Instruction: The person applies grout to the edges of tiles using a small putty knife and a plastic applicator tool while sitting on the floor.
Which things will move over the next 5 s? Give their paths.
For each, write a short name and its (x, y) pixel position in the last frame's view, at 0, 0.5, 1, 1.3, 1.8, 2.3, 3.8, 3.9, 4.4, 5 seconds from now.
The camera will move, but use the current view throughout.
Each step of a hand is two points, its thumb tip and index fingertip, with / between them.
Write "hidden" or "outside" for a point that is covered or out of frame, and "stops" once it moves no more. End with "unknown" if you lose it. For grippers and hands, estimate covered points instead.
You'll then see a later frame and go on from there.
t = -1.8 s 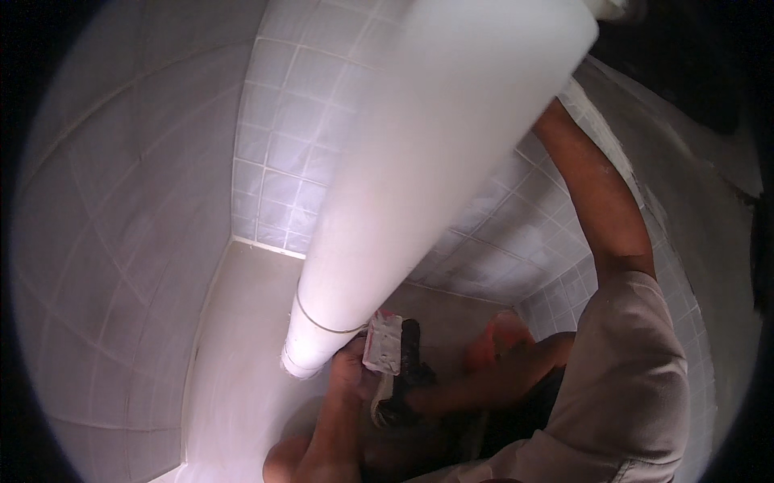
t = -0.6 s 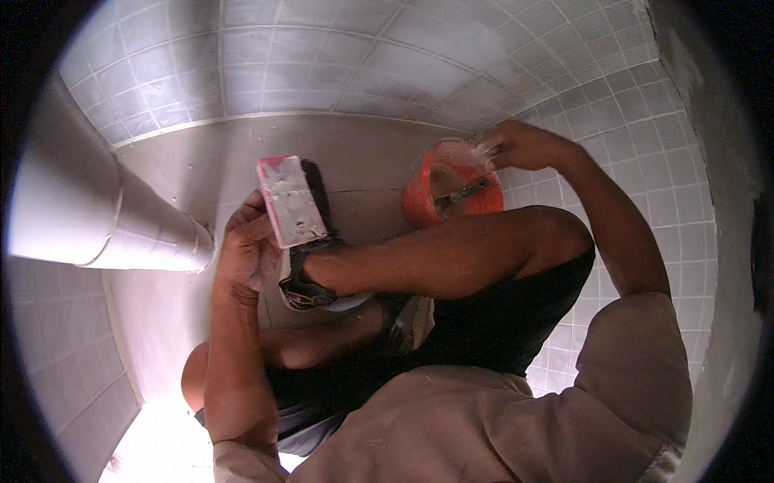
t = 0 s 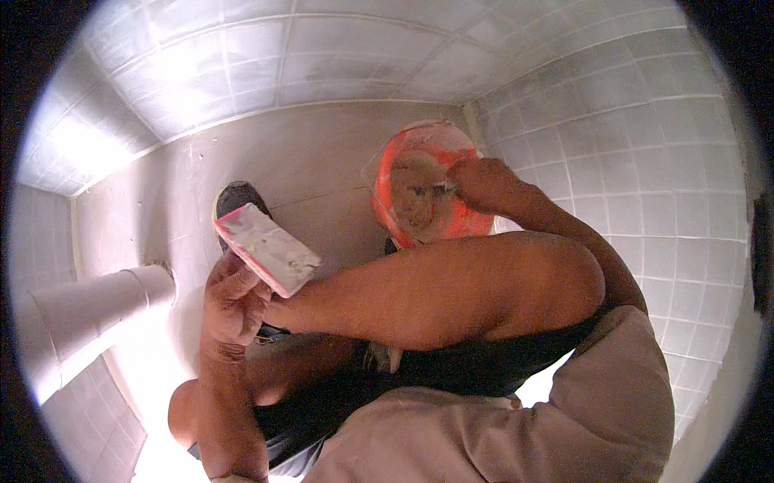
pink plastic grout float: (269, 249) (360, 218) (392, 193) (391, 194) (388, 194) (370, 197) (428, 159) (429, 160) (360, 285) (340, 378)
small metal putty knife: (440, 187) (431, 188) hidden hidden hidden (429, 208) (474, 155) (474, 155) hidden hidden
left hand: (250, 263)/(264, 236) (356, 221)/(353, 199) (390, 204)/(383, 180) (387, 207)/(377, 184) (385, 208)/(377, 185) (366, 208)/(360, 185) (423, 167)/(424, 134) (421, 167)/(423, 134) (327, 315)/(336, 254) (334, 392)/(337, 359)
right hand: (466, 191)/(461, 186) (437, 190)/(435, 185) (415, 169)/(414, 167) (413, 169)/(412, 168) (432, 156)/(419, 156) (444, 210)/(444, 212) (485, 182)/(483, 154) (487, 184)/(485, 154) (511, 214)/(507, 203) (392, 371)/(374, 381)

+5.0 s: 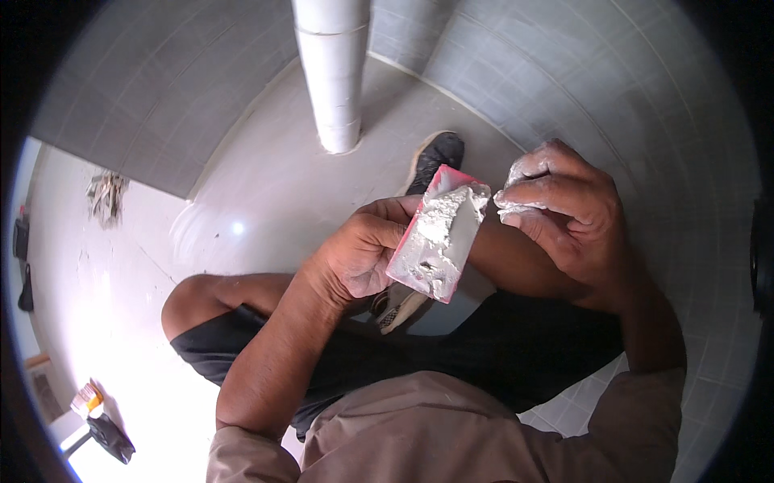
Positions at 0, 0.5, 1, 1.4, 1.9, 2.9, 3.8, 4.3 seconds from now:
pink plastic grout float: (439, 233) (380, 236) (368, 205) (346, 160) (337, 144) (350, 150) (335, 126) (318, 123)
left hand: (423, 236)/(453, 212) (361, 239)/(394, 214) (347, 198)/(391, 178) (319, 166)/(352, 147) (324, 150)/(346, 132) (334, 160)/(356, 140) (319, 136)/(333, 117) (307, 132)/(313, 115)
right hand: (519, 220)/(506, 186) (415, 234)/(369, 196) (410, 174)/(353, 138) (387, 138)/(366, 118) unknown

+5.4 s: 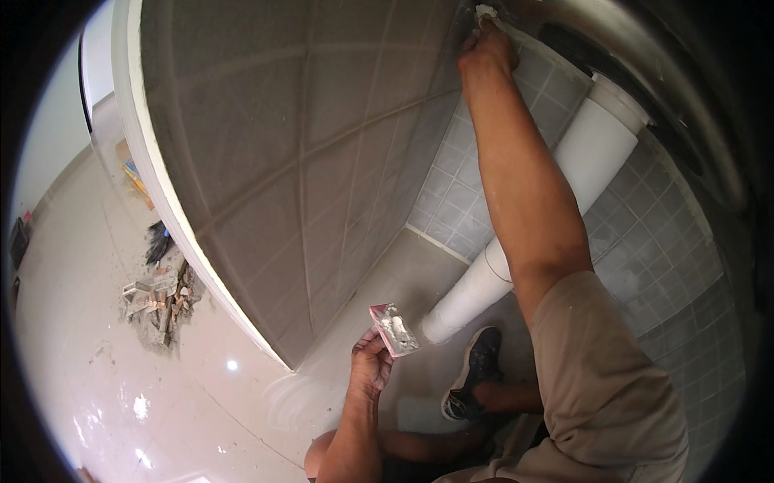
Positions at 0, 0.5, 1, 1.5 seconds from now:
right hand: (482, 19)/(489, 22) (467, 18)/(465, 7) (474, 27)/(472, 22) (458, 24)/(459, 16)

